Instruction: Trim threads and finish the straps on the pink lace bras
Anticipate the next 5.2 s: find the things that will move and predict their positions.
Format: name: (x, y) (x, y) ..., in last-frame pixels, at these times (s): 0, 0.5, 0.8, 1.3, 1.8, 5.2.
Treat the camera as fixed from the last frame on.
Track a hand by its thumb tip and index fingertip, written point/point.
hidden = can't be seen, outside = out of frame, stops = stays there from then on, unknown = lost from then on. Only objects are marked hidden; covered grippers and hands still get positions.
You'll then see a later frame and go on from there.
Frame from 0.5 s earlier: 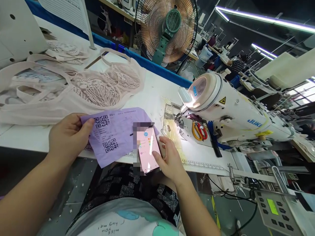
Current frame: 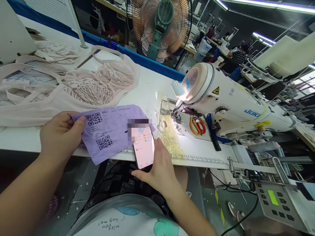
right hand: (135, 172)/(156, 140) (137, 163)/(152, 134) (149, 140)/(141, 136) (161, 137)/(154, 132) (171, 132)/(166, 131) unknown

